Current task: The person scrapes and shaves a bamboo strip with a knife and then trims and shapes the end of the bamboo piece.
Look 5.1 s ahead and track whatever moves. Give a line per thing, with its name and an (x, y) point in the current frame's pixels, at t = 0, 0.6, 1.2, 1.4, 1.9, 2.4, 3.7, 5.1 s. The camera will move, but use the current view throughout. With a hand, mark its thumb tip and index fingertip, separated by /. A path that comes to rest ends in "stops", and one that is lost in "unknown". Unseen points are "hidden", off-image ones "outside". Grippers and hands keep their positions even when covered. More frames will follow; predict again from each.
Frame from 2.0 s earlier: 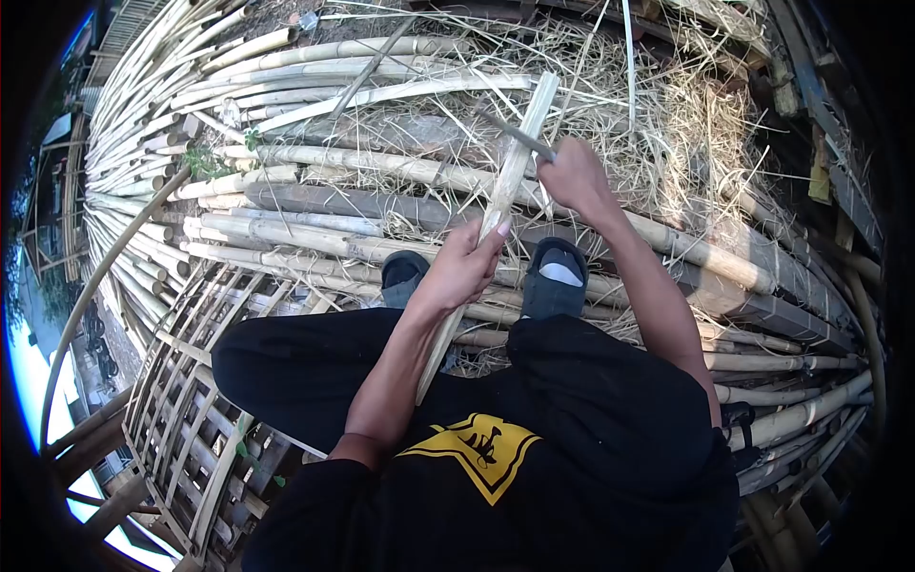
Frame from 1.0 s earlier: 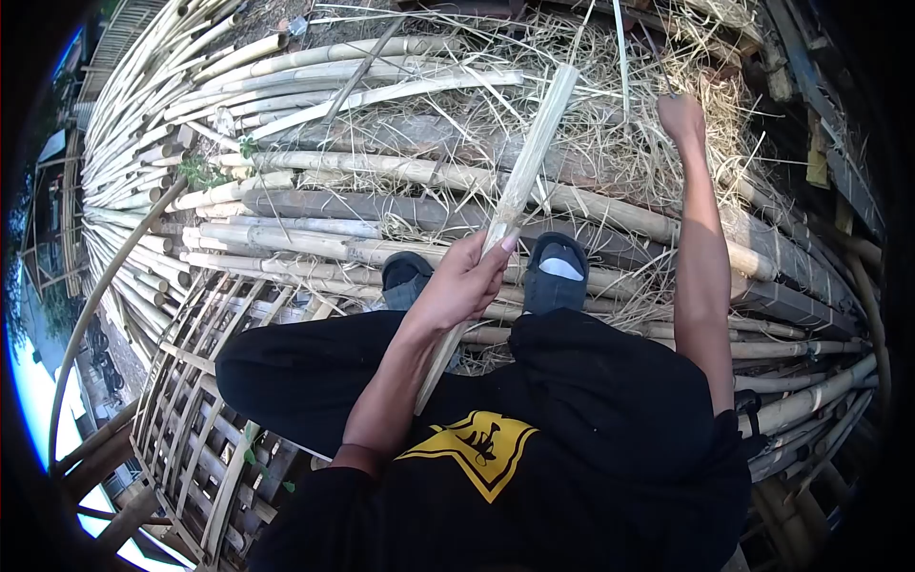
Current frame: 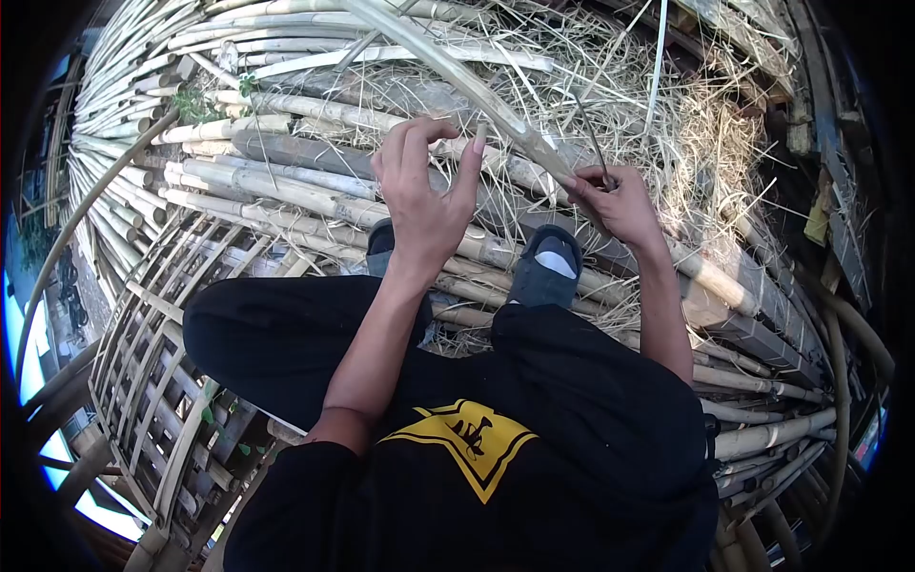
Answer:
flat bamboo strip: (465, 82) (459, 134) (494, 138) (483, 148) (495, 158) (493, 167) (504, 169) (524, 179)
knife: (598, 154) (530, 186) (542, 96) (529, 85) (542, 114) (523, 134) (544, 115) (612, 72)
left hand: (483, 145)/(450, 131) (468, 151)/(475, 151) (510, 163)/(501, 156) (498, 166)/(490, 159) (510, 179)/(512, 189) (508, 172)/(500, 199) (509, 175)/(514, 196) (526, 191)/(515, 212)
right hand: (561, 185)/(570, 184) (502, 211)/(504, 223) (564, 108)/(587, 117) (543, 98)/(568, 107) (534, 130)/(571, 152) (542, 153)/(564, 162) (574, 133)/(585, 140) (637, 86)/(652, 87)

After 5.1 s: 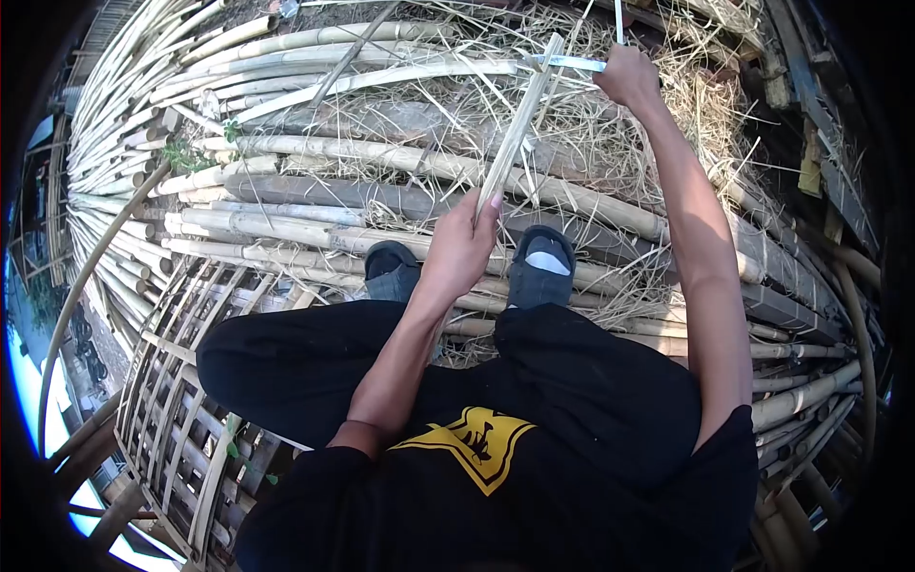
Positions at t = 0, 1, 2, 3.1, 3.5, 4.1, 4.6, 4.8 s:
flat bamboo strip: (493, 186) (476, 190) (465, 184) (477, 193) (497, 195) (493, 200) (501, 204) (455, 204)
knife: (572, 63) (510, 108) (487, 159) (510, 130) (585, 64) (555, 66) (563, 78) (703, 50)
left hand: (497, 198)/(491, 220) (483, 198)/(488, 225) (472, 186)/(482, 212) (481, 193)/(490, 218) (500, 206)/(506, 232) (497, 216)/(497, 241) (504, 214)/(507, 239) (448, 237)/(456, 259)
right hand: (598, 72)/(614, 69) (541, 123)/(551, 123) (513, 164)/(527, 164) (532, 142)/(550, 148) (603, 86)/(613, 90) (571, 94)/(579, 104) (588, 90)/(598, 96) (698, 55)/(708, 71)

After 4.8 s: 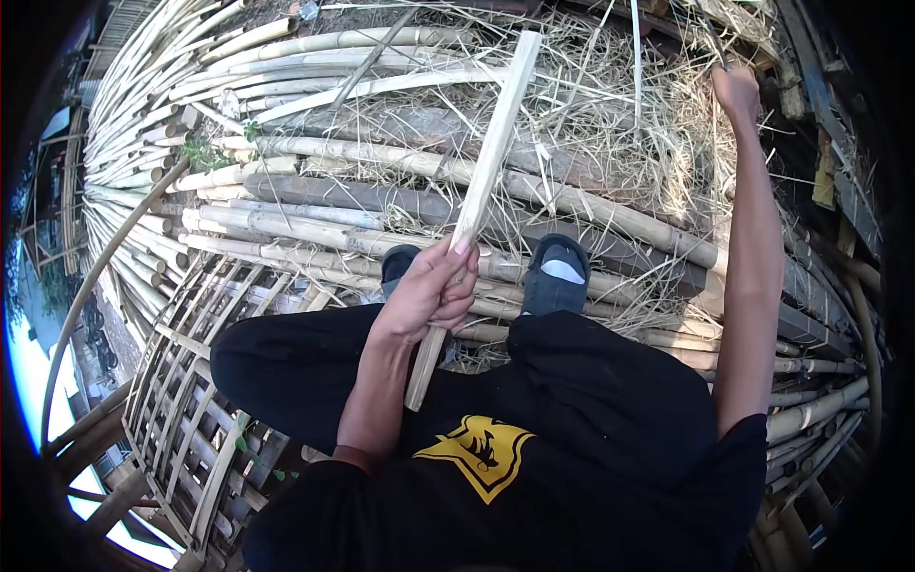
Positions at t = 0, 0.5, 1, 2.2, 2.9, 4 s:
flat bamboo strip: (473, 212) (518, 209) (504, 201) (490, 222) (489, 223) (482, 225)
knife: (719, 60) (592, 83) (555, 106) (531, 140) (536, 135) (506, 169)
left hand: (465, 244)/(473, 265) (516, 231)/(522, 249) (511, 206)/(517, 222) (503, 202)/(503, 224) (502, 206)/(506, 227) (495, 209)/(496, 226)
right hand: (713, 66)/(723, 81) (553, 88)/(563, 118) (541, 120)/(566, 147) (554, 148)/(576, 154) (557, 142)/(576, 145) (529, 169)/(551, 171)

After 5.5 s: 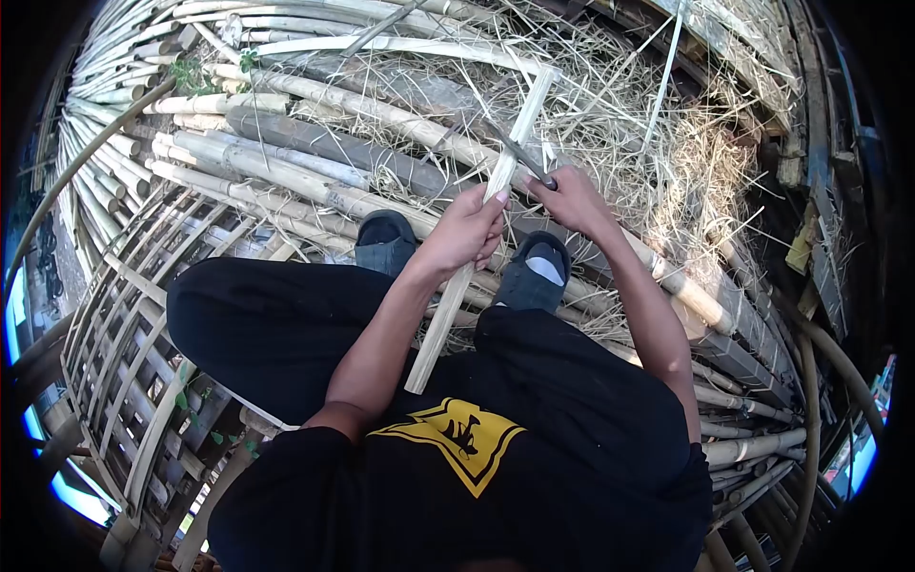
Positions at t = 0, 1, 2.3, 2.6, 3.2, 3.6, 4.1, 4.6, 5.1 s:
flat bamboo strip: (486, 214) (505, 225) (515, 216) (510, 215) (494, 190) (506, 214) (498, 201) (520, 221) (506, 211)
knife: (526, 160) (586, 102) (614, 102) (679, 114) (508, 158) (646, 131) (508, 164) (522, 164) (536, 164)
left hand: (506, 194)/(507, 212) (527, 203)/(522, 222) (533, 210)/(526, 231) (514, 220)/(506, 243) (509, 191)/(504, 210) (515, 221)/(503, 235) (513, 197)/(496, 206) (535, 222)/(517, 231) (525, 201)/(519, 225)
right hand: (524, 183)/(549, 204) (605, 128)/(613, 134) (632, 120)/(643, 125) (676, 128)/(680, 138) (530, 184)/(543, 191) (643, 145)/(644, 156) (532, 188)/(545, 190) (693, 136)/(696, 150) (556, 182)/(564, 189)

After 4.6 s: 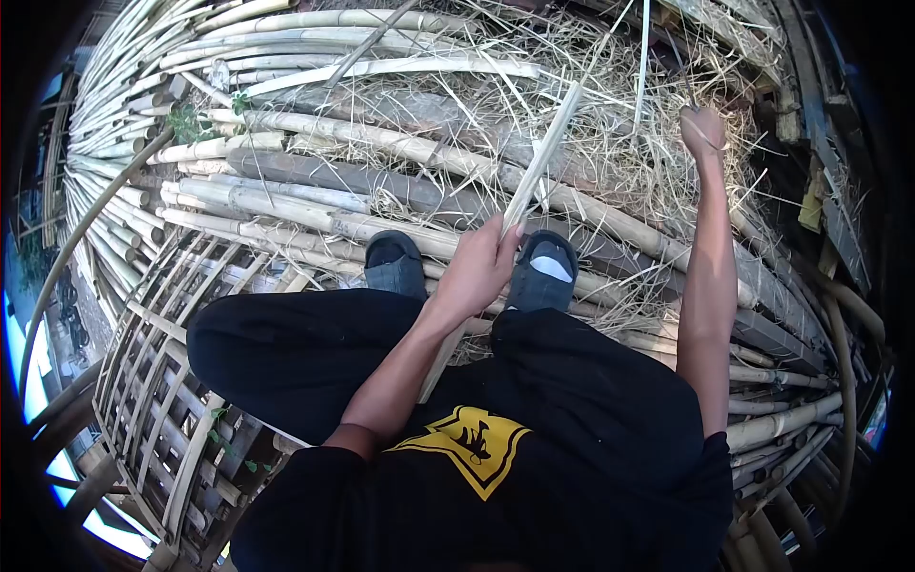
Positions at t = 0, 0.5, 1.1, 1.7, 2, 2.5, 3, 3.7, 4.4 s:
flat bamboo strip: (509, 225) (493, 216) (495, 216) (498, 225) (491, 231) (489, 229) (496, 233) (504, 229) (489, 226)
knife: (508, 166) (522, 164) (574, 131) (566, 142) (530, 156) (586, 117) (652, 109) (644, 104) hidden
left hand: (523, 223)/(509, 235) (509, 204)/(508, 228) (506, 204)/(511, 228) (512, 212)/(510, 236) (509, 210)/(507, 235) (504, 212)/(501, 238) (506, 226)/(503, 253) (510, 229)/(511, 256) (503, 219)/(506, 244)
right hand: (679, 107)/(686, 121) (544, 179)/(555, 184) (585, 159)/(597, 172) (585, 159)/(597, 171) (557, 166)/(568, 164) (597, 141)/(611, 153) (646, 124)/(654, 135) (635, 115)/(643, 131) (669, 113)/(675, 129)

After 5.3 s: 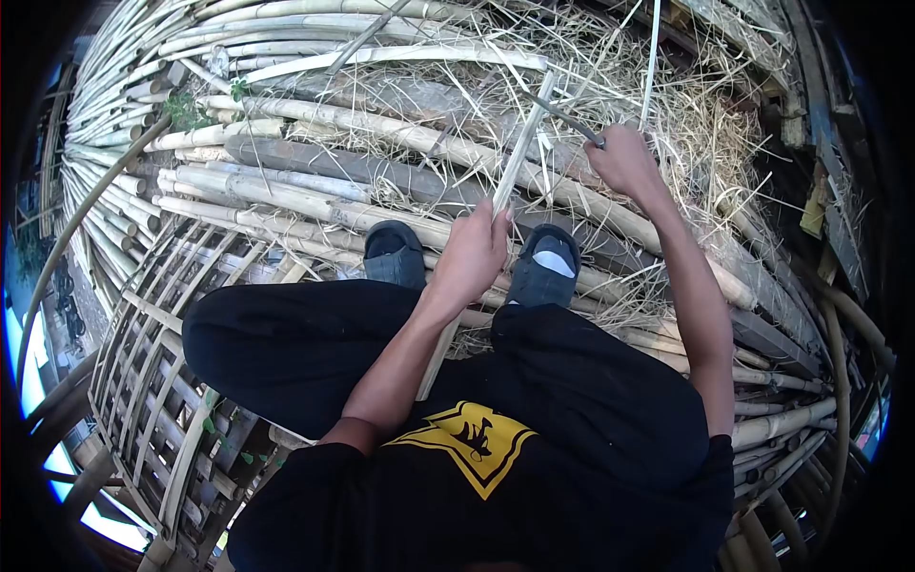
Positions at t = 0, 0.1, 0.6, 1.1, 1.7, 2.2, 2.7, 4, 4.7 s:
flat bamboo strip: (495, 214) (496, 214) (506, 225) (493, 222) (496, 226) (505, 226) (517, 236) (527, 238) (518, 234)
knife: (573, 124) (517, 173) (541, 150) (562, 130) (529, 160) (644, 113) (656, 124) (631, 131) (635, 117)
left hand: (510, 214)/(495, 227) (509, 212)/(496, 224) (519, 229)/(501, 242) (507, 225)/(492, 236) (514, 219)/(506, 238) (523, 222)/(515, 246) (532, 238)/(523, 264) (539, 239)/(530, 263) (531, 235)/(523, 253)
right hand: (593, 151)/(604, 158) (551, 187)/(565, 182) (663, 118)/(675, 131) (582, 151)/(594, 152) (560, 170)/(571, 173) (640, 129)/(648, 143) (655, 142)/(664, 153) (630, 154)/(636, 160) (635, 146)/(642, 154)

